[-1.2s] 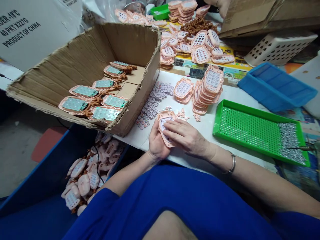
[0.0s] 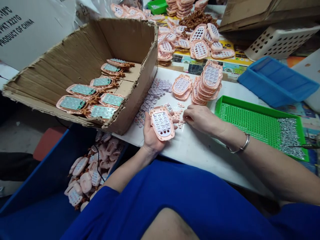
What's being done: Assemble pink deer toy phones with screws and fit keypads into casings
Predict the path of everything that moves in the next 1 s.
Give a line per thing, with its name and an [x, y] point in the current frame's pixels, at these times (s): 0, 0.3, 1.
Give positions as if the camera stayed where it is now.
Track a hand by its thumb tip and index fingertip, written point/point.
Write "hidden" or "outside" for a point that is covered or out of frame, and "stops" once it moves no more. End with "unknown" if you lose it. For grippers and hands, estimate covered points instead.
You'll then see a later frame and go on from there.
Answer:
small pink button piece: [182, 121] [168, 133] hidden
right hand: [185, 116]/[184, 119] [171, 126]/[172, 129] [165, 139]/[161, 130]

